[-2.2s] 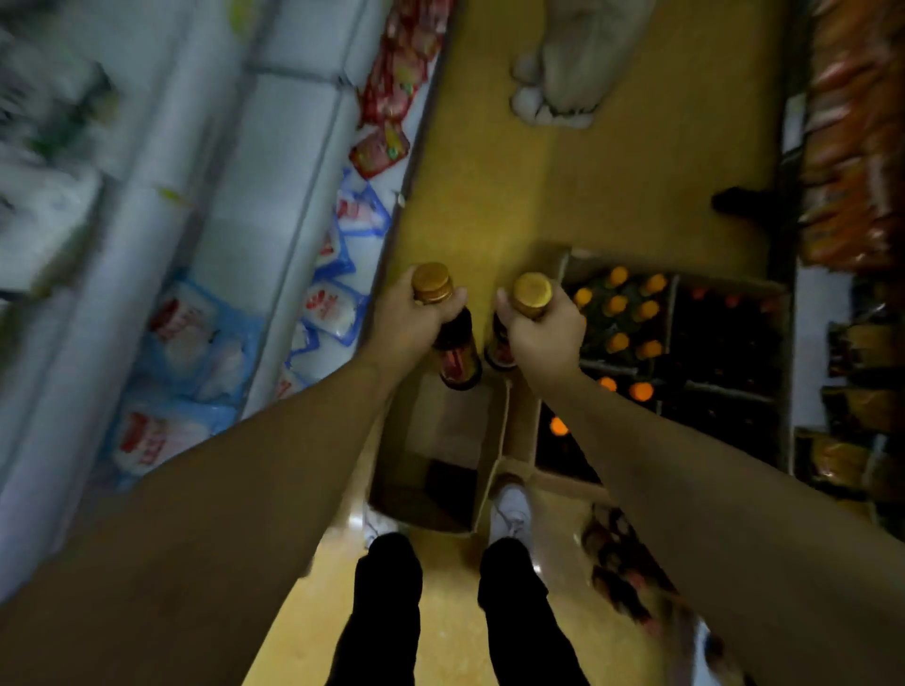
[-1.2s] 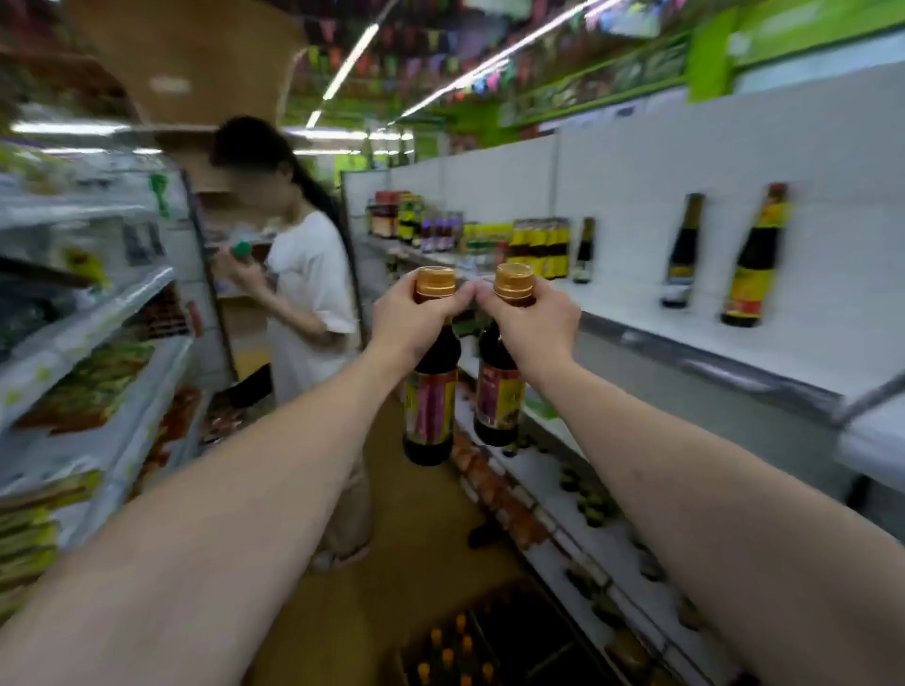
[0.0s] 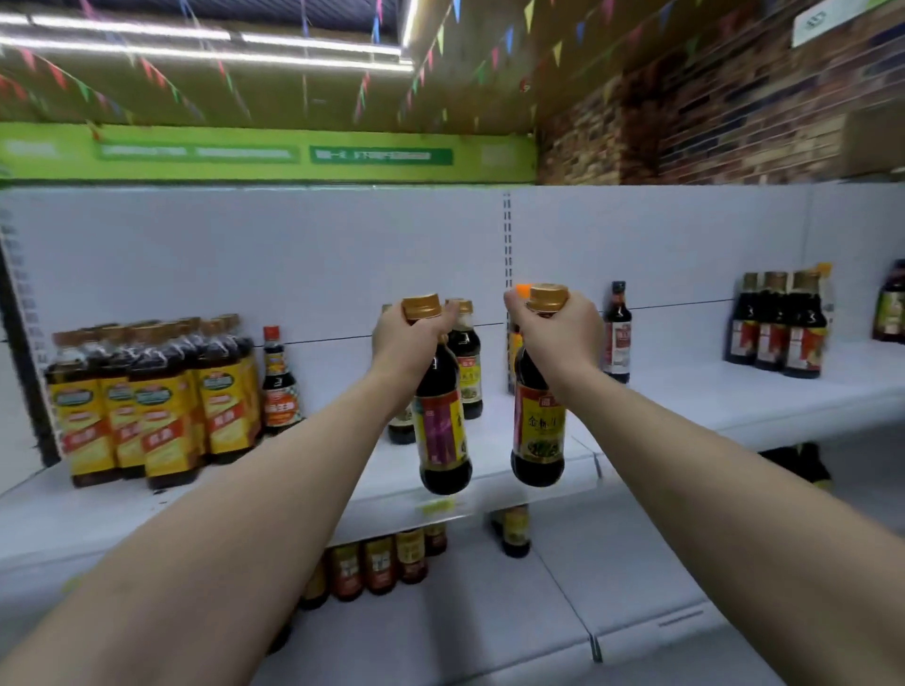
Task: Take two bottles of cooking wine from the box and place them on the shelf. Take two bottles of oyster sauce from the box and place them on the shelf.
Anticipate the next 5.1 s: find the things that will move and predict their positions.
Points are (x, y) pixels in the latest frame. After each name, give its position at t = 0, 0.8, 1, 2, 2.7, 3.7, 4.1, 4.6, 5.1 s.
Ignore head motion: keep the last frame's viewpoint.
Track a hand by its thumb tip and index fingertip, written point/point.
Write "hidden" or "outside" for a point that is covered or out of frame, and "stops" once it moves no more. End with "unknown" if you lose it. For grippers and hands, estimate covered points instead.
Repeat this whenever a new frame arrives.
gold-capped dark bottle with yellow label: (438, 400) (452, 382) (455, 379) (448, 378) (443, 376) (448, 368) (448, 368) hidden hidden
gold-capped dark bottle with yellow label: (540, 393) (496, 370) (498, 369) (485, 368) (476, 367) (485, 362) (485, 362) hidden hidden
left hand: (461, 300)/(448, 312) (468, 320)/(464, 322) (471, 317)/(451, 308) (450, 313)/(438, 306) (444, 308)/(431, 304) (422, 323)/(403, 291) (293, 390)/(256, 351) outside unknown
right hand: (509, 287)/(527, 310) (471, 305)/(486, 322) (467, 307)/(483, 319) (471, 305)/(472, 300) (473, 308)/(467, 303) (461, 317)/(472, 284) (355, 365)/(359, 320) outside outside

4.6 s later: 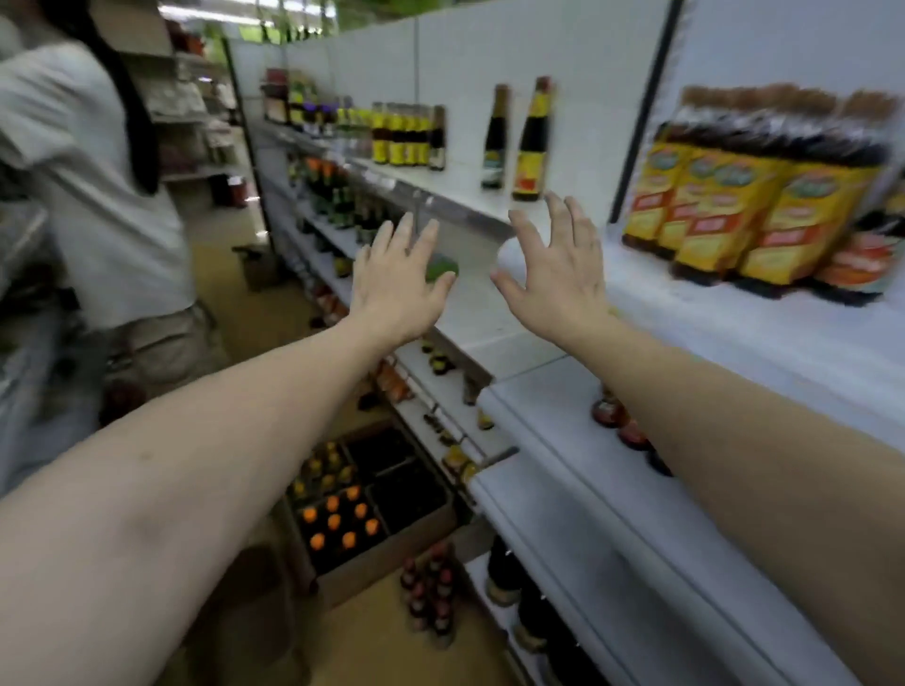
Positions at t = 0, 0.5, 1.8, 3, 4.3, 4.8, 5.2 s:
orange-capped dark bottle with orange label: (320, 550) (320, 550) (320, 550) (315, 546) (312, 209) (429, 178) (657, 232)
orange-capped dark bottle with orange label: (351, 547) (351, 547) (351, 547) (353, 528) (365, 206) (509, 172) (826, 267)
left hand: (453, 268)/(430, 218) (286, 370)/(263, 341) (308, 533)/(293, 522) (325, 533)/(316, 534) (336, 144)/(323, 168) (472, 87)/(453, 112) (811, 69)/(740, 122)
right hand: (495, 264)/(521, 206) (318, 372)/(333, 335) (338, 522)/(350, 509) (338, 529)/(348, 527) (357, 127)/(371, 160) (520, 38)/(528, 80) outside

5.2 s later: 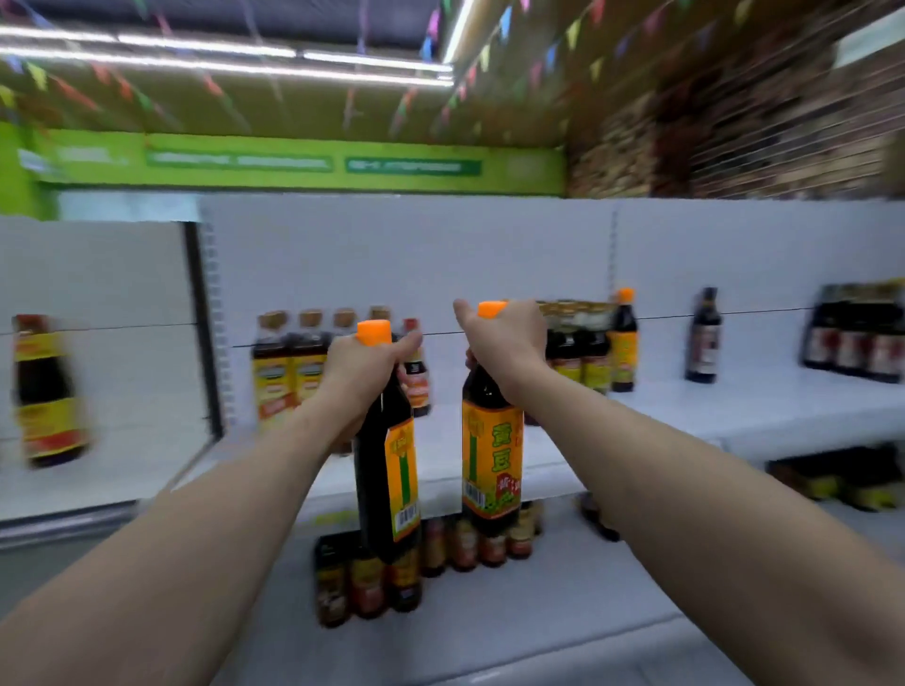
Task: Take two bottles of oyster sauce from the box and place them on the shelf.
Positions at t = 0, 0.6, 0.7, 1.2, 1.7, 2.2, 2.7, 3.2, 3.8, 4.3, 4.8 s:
orange-capped dark bottle with orange label: (385, 446) (776, 412) (812, 401) (752, 340) (671, 352) (662, 353) (650, 351) (645, 350) (648, 349) (671, 349) (688, 347)
orange-capped dark bottle with orange label: (492, 424) outside outside (846, 342) (729, 348) (704, 345) (660, 344) (637, 343) (640, 343) (645, 340) (651, 338)
left hand: (424, 333)/(402, 364) (826, 316)/(808, 343) (864, 305)/(842, 333) (796, 268)/(776, 290) (693, 293)/(683, 309) (676, 299)/(670, 312) (658, 310)/(658, 313) (651, 310)/(653, 313) (655, 310)/(657, 313) (687, 287)/(666, 299) (706, 308)/(685, 316)
right hand: (452, 295)/(472, 341) (867, 303)/(895, 339) (900, 296)/outside (831, 252)/(848, 275) (712, 282)/(725, 299) (692, 280)/(690, 303) (653, 294)/(657, 297) (632, 292)/(637, 296) (643, 293)/(650, 294) (685, 326)/(680, 321) (690, 349)/(682, 328)

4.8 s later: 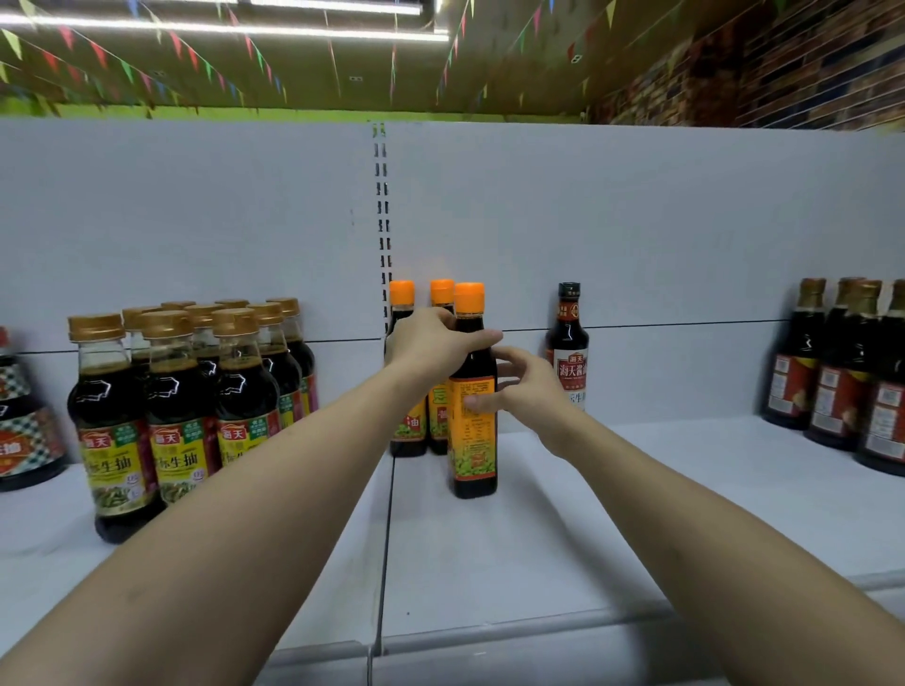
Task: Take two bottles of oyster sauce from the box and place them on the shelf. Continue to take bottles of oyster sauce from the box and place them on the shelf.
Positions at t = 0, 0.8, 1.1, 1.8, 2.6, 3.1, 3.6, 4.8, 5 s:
orange-capped dark bottle with orange label: (472, 395) (495, 379) (501, 370) (486, 367) (488, 370) (488, 370) hidden hidden hidden
left hand: (500, 324)/(472, 336) (425, 303)/(402, 314) (412, 370)/(361, 337) (409, 374)/(386, 359) (432, 407)/(385, 353) (122, 597)/(41, 497) unknown
right hand: (465, 402)/(479, 356) (482, 403)/(505, 371) (496, 389)/(510, 367) (481, 388)/(493, 367) (473, 428)/(499, 374) (207, 592)/(245, 460) unknown

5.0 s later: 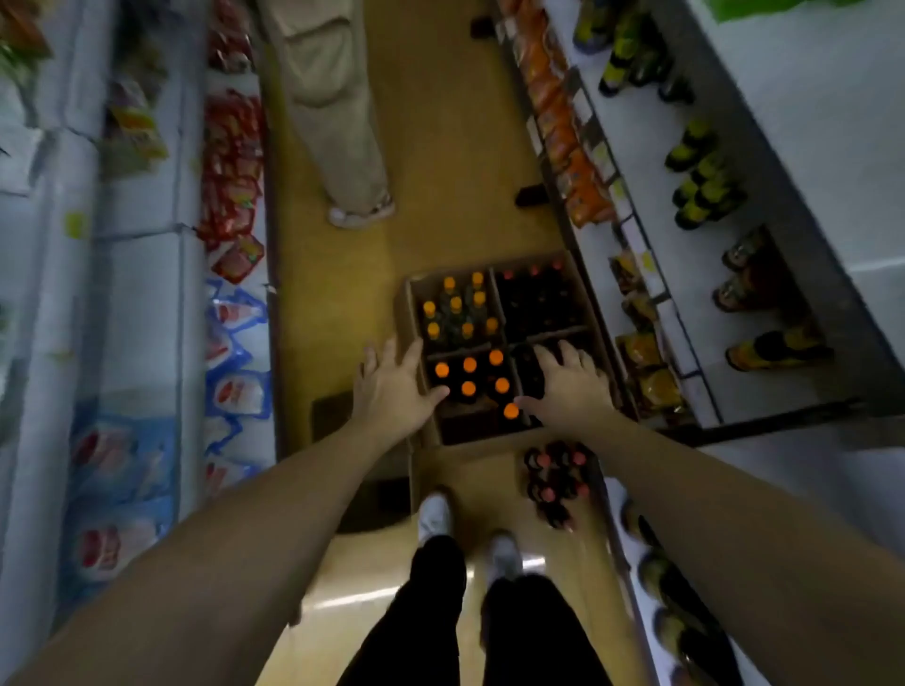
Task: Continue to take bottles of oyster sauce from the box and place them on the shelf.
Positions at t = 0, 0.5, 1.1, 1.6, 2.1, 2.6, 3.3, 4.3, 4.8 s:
orange-capped dark bottle with orange label: (468, 395) (468, 395) (466, 400) (465, 400) (460, 401) (451, 370) hidden hidden hidden
orange-capped dark bottle with orange label: (511, 416) (511, 416) (503, 417) (477, 423) (493, 420) (514, 373) hidden hidden hidden
left hand: (446, 383)/(415, 334) (473, 401)/(452, 373) (478, 403)/(462, 382) (480, 394)/(467, 384) (476, 391)/(469, 395) (468, 339)/(460, 348) unknown
right hand: (514, 397)/(540, 344) (498, 416)/(513, 388) (492, 424)/(505, 401) (478, 426)/(481, 407) (479, 412)/(489, 409) (507, 354)/(515, 366) unknown

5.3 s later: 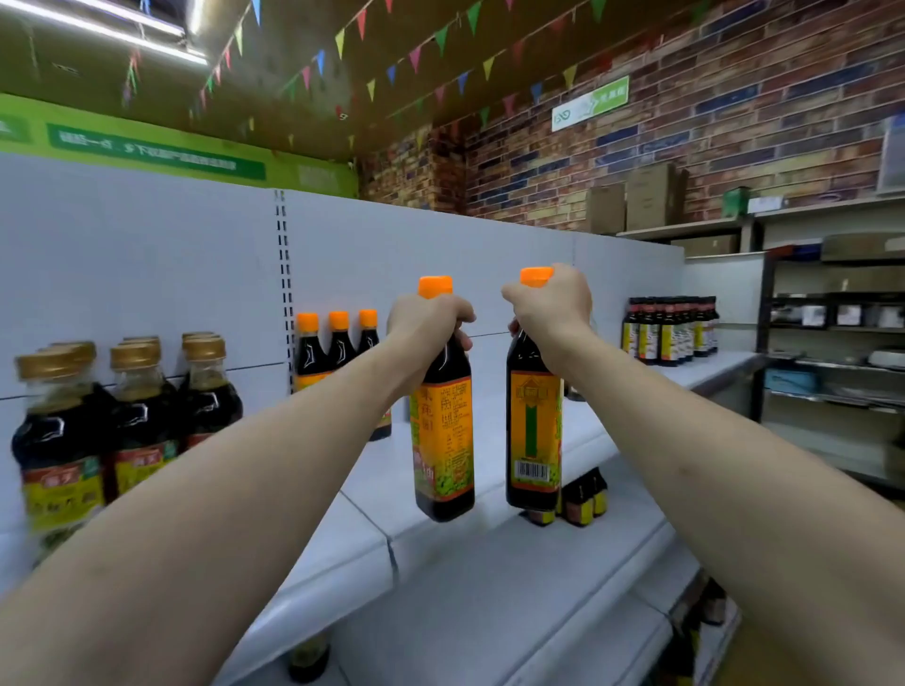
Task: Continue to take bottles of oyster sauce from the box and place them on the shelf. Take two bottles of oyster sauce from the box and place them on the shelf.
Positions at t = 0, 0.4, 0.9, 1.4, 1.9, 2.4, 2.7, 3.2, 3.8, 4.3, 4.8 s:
orange-capped dark bottle with orange label: (441, 406) (347, 409) (313, 413) (324, 403) (325, 398) (320, 396) (319, 395) (318, 397) (318, 397) hidden hidden
orange-capped dark bottle with orange label: (534, 397) (448, 380) (384, 391) (382, 386) (373, 383) (364, 383) (363, 383) (375, 379) (375, 379) hidden hidden
left hand: (473, 315)/(461, 327) (366, 334)/(365, 345) (326, 339)/(332, 351) (341, 321)/(322, 339) (334, 336)/(319, 343) (329, 335)/(310, 340) (332, 336)/(309, 339) (345, 343)/(305, 307) (299, 419)/(257, 359) unknown
right hand: (512, 291)/(531, 295) (423, 306)/(441, 306) (351, 314)/(364, 324) (358, 328)/(370, 303) (362, 324)/(359, 313) (356, 326)/(353, 313) (354, 327)/(353, 313) (380, 320)/(389, 296) (308, 388)/(308, 333) unknown

